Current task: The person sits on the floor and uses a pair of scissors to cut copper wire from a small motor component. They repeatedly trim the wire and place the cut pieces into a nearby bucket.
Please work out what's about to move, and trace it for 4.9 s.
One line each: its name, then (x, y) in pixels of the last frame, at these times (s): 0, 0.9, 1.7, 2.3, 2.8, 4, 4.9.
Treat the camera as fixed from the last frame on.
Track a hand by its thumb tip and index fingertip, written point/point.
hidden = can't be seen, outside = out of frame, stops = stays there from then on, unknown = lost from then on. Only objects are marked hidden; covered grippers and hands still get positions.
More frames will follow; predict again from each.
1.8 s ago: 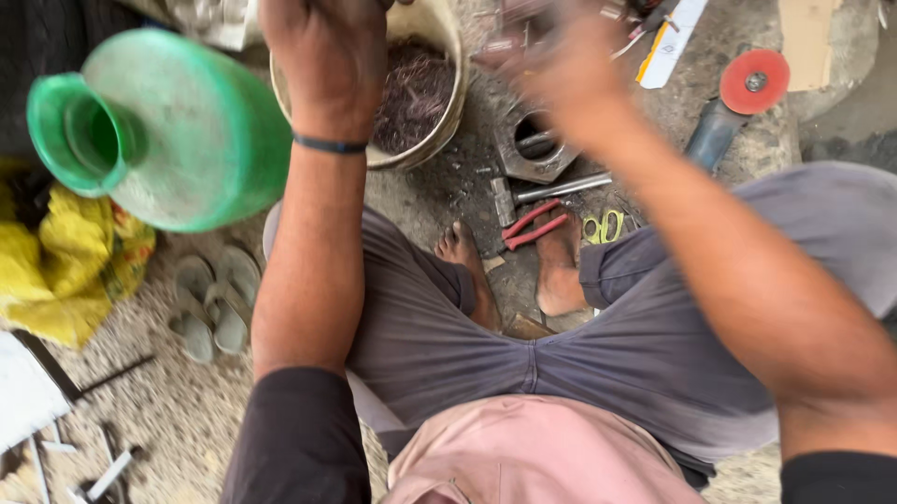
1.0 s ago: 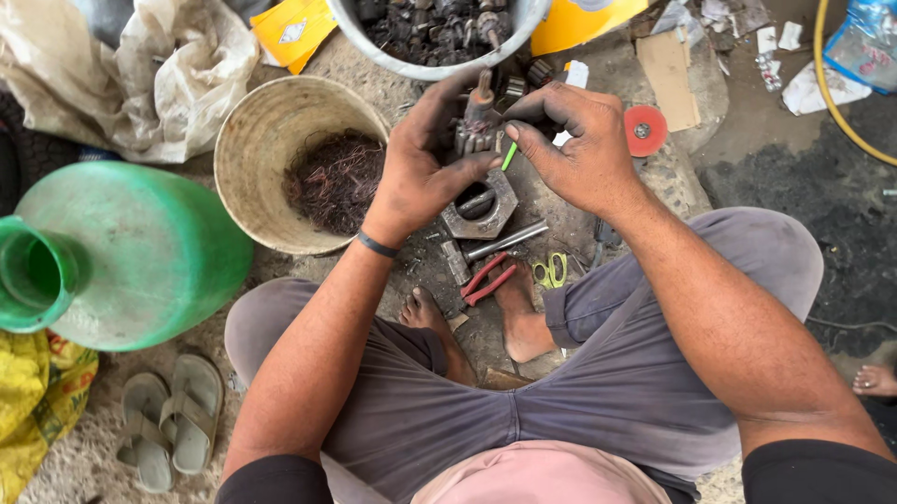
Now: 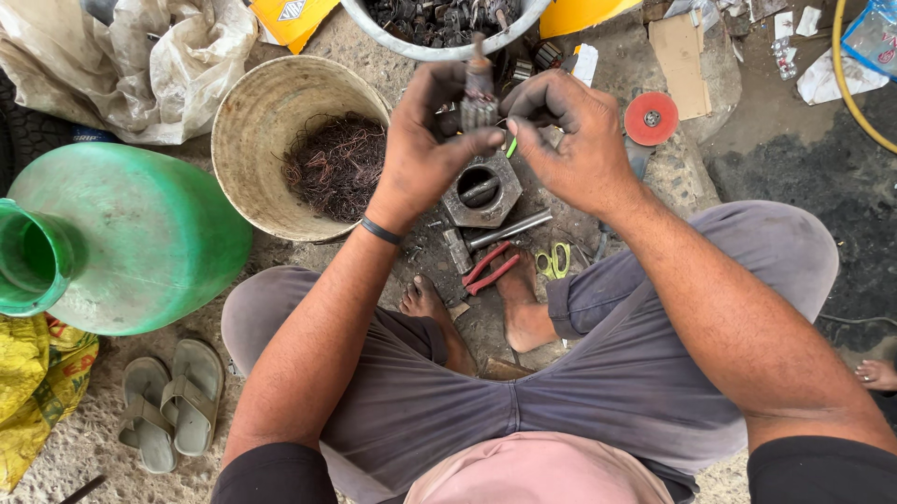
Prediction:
small motor armature: (479, 98) (446, 85) (467, 92) (489, 116) (436, 98) (447, 92) (454, 87)
copper wire strand: hidden (489, 130) (496, 131) (521, 122) (519, 118) (520, 94) (484, 127)
left hand: (503, 135)/(475, 72) (467, 102)/(449, 74) (488, 136)/(465, 69) (497, 154)/(496, 92) (436, 121)/(444, 80) (458, 121)/(449, 71) (453, 92)/(449, 78)
right hand: (515, 122)/(523, 114) (506, 148)/(515, 130) (524, 142)/(510, 137) (567, 122)/(549, 125) (576, 113)/(564, 116) (617, 101)/(607, 100) (498, 150)/(501, 134)

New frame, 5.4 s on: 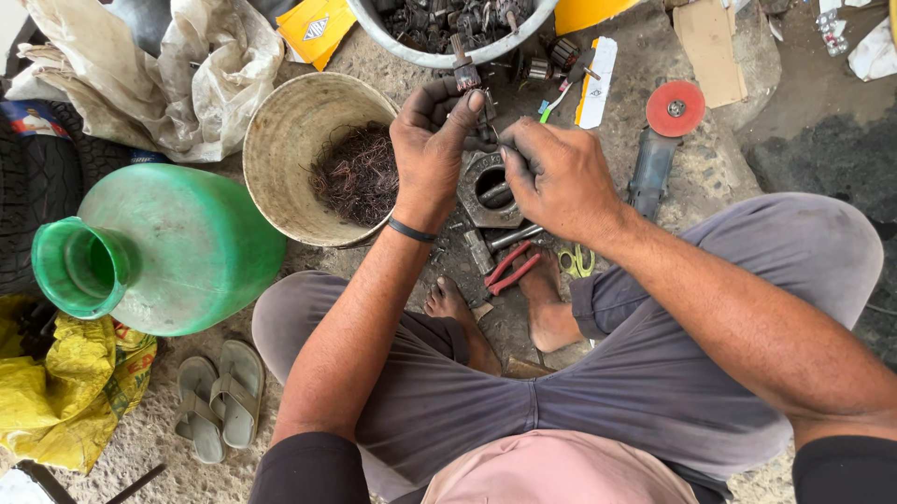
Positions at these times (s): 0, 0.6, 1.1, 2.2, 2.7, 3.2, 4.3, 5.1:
small motor armature: (469, 87) (490, 101) (470, 99) (449, 89) (482, 110) (440, 89) (495, 113) (465, 102)
copper wire strand: (495, 134) (518, 123) (516, 107) (500, 140) (502, 163) (509, 117) (525, 112) (499, 143)
left hand: (473, 97)/(465, 84) (502, 126)/(481, 98) (451, 100)/(471, 85) (452, 100)/(446, 84) (476, 117)/(479, 95) (450, 97)/(440, 84) (500, 138)/(492, 112) (480, 118)/(462, 93)
right hand: (508, 154)/(510, 143) (519, 132)/(527, 114) (547, 120)/(566, 115) (534, 152)/(548, 145) (522, 141)/(522, 127) (556, 122)/(558, 116) (544, 99)/(555, 100) (516, 165)/(517, 153)

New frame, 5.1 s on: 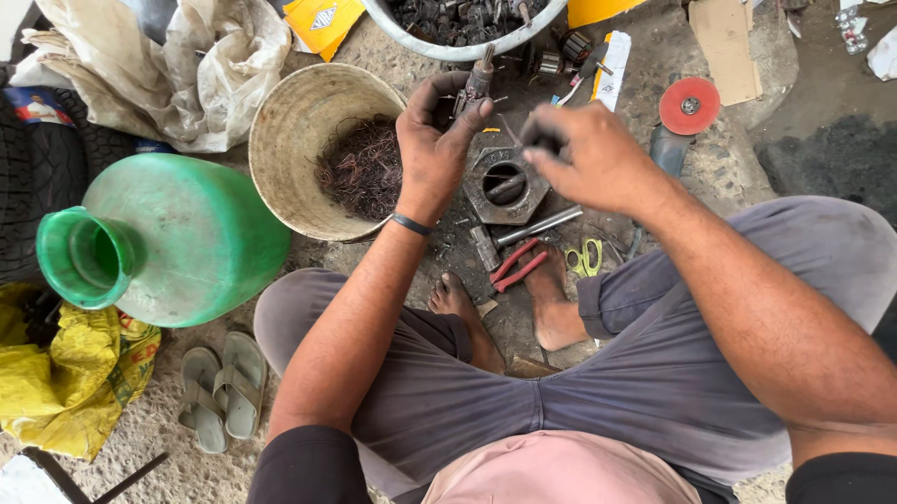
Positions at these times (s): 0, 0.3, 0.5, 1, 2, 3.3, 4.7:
small motor armature: (475, 90) (449, 93) (441, 88) (474, 124) (452, 129) (330, 120) (487, 107)
copper wire strand: (509, 132) (517, 130) (527, 124) hidden hidden hidden hidden
left hand: (490, 106)/(472, 80) (443, 84)/(449, 78) (421, 81)/(438, 74) (489, 149)/(488, 138) (481, 125)/(487, 114) (346, 122)/(319, 122) (487, 139)/(482, 99)
right hand: (527, 155)/(528, 142) (545, 117)/(535, 114) (549, 118)/(549, 110) (496, 122)/(505, 94) (515, 158)/(514, 147) (524, 138)/(533, 128) (556, 105)/(562, 91)

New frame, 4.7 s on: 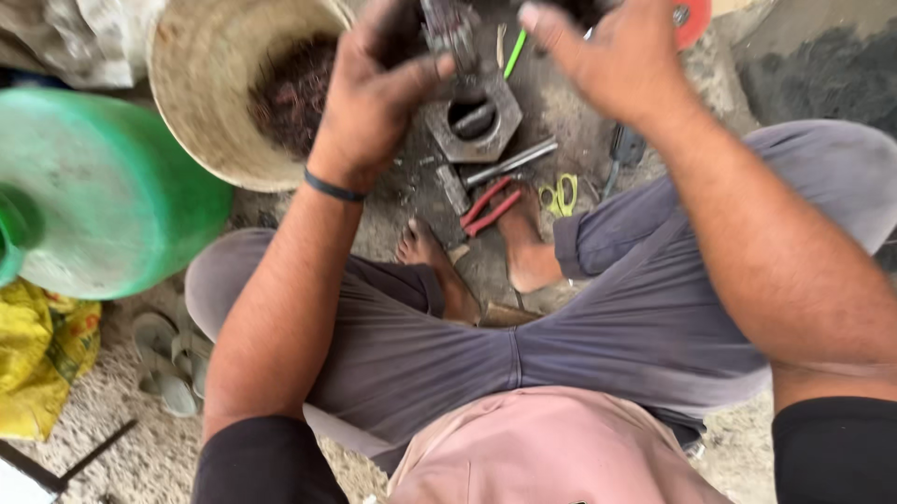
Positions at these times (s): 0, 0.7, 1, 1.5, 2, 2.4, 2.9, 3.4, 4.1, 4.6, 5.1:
small motor armature: (448, 31) hidden hidden hidden hidden (508, 135) (376, 71) (420, 60) (469, 63) (476, 61) (485, 68)
scissors with yellow-green handles: (559, 203) (559, 203) (559, 203) (559, 199) (571, 176) (577, 209) (530, 102) (675, 28) (714, 21) (701, 29) (664, 36)
right hand: (532, 25)/(538, 7) (584, 131)/(599, 118) (579, 182)/(588, 165) (565, 199)/(569, 185) (555, 215)/(577, 205) (576, 215)/(576, 195) (558, 119)/(562, 79) (587, 77)/(595, 61) (588, 54)/(597, 31) (579, 58)/(593, 35) (592, 47)/(562, 47)

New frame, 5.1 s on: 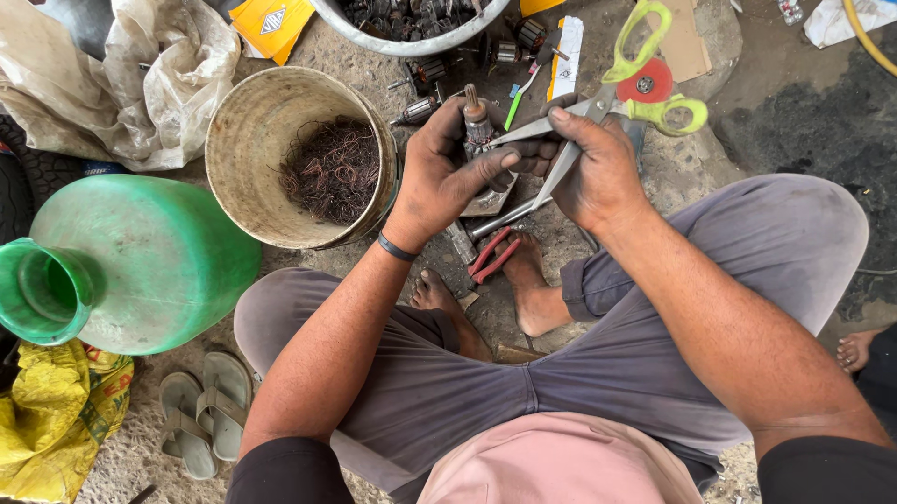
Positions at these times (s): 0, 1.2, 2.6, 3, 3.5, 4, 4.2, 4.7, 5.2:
small motor armature: (478, 126) (482, 112) (422, 85) (463, 96) (489, 116) (421, 74) (458, 96) (481, 106) (487, 119)
scissors with yellow-green handles: (611, 104) (528, 95) (658, 76) (493, 102) (576, 77) (563, 82) (591, 64) (547, 88) (578, 92)
copper wire strand: hidden hidden (516, 102) (522, 109) (530, 118) (493, 106) (497, 110) (506, 121) (523, 133)
left hand: (514, 158)/(500, 111) (486, 140)/(482, 84) (418, 90)/(414, 56) (474, 123)/(470, 79) (504, 147)/(488, 100) (422, 77)/(420, 60) (455, 111)/(454, 72) (472, 115)/(482, 78) (498, 150)/(482, 109)
right hand: (562, 109)/(539, 109) (514, 160)/(515, 146) (618, 91)/(631, 90) (512, 147)/(523, 118) (552, 113)/(561, 113) (544, 121)/(550, 124) (574, 99)/(585, 94) (520, 127)/(532, 133) (538, 124)/(546, 128)

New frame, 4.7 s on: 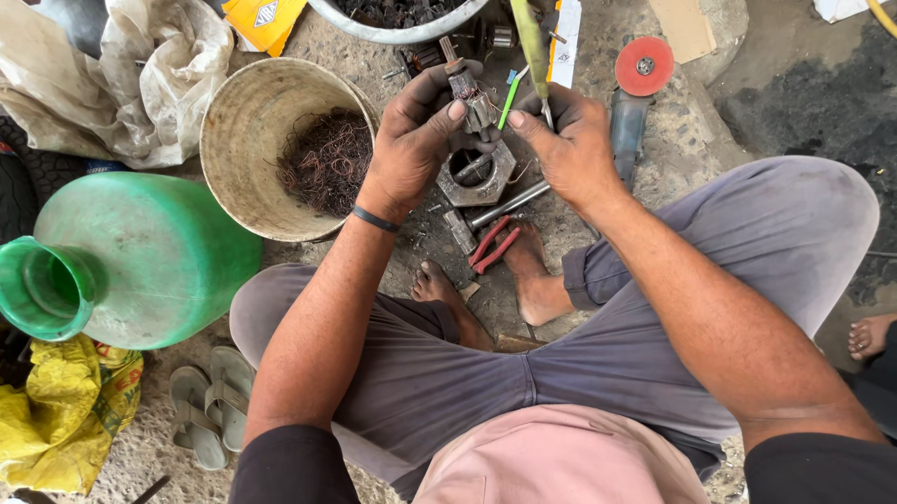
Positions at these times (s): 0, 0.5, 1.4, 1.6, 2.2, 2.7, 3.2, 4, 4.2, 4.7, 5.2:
small motor armature: (469, 95) (478, 108) (469, 88) (469, 95) (486, 121) (457, 102) (453, 97) (425, 83) (430, 95) (476, 138) (441, 126)
scissors with yellow-green handles: (538, 73) (571, 76) (516, 88) (516, 86) (534, 79) (515, 99) (526, 93) (577, 71) (571, 66) (498, 98) (572, 68)
copper wire strand: (498, 109) (515, 121) hidden hidden hidden hidden (480, 117) (498, 95) (500, 102) (516, 101) (531, 100)
left hand: (461, 105)/(471, 67) (491, 140)/(473, 98) (466, 112)/(472, 70) (471, 111)/(477, 73) (500, 152)/(483, 99) (479, 127)/(442, 82) (479, 133)/(443, 86) (409, 95)/(431, 53) (418, 105)/(438, 63) (463, 129)/(477, 93) (472, 133)/(455, 128)
right hand: (513, 115)/(525, 121) (530, 111)/(539, 115) (514, 130)/(521, 121) (511, 135)/(518, 119) (527, 120)/(534, 111) (516, 132)/(529, 128) (525, 132)/(534, 121) (548, 100)/(559, 98) (557, 100)/(566, 83) (508, 141)/(511, 122) (551, 99)/(559, 96)

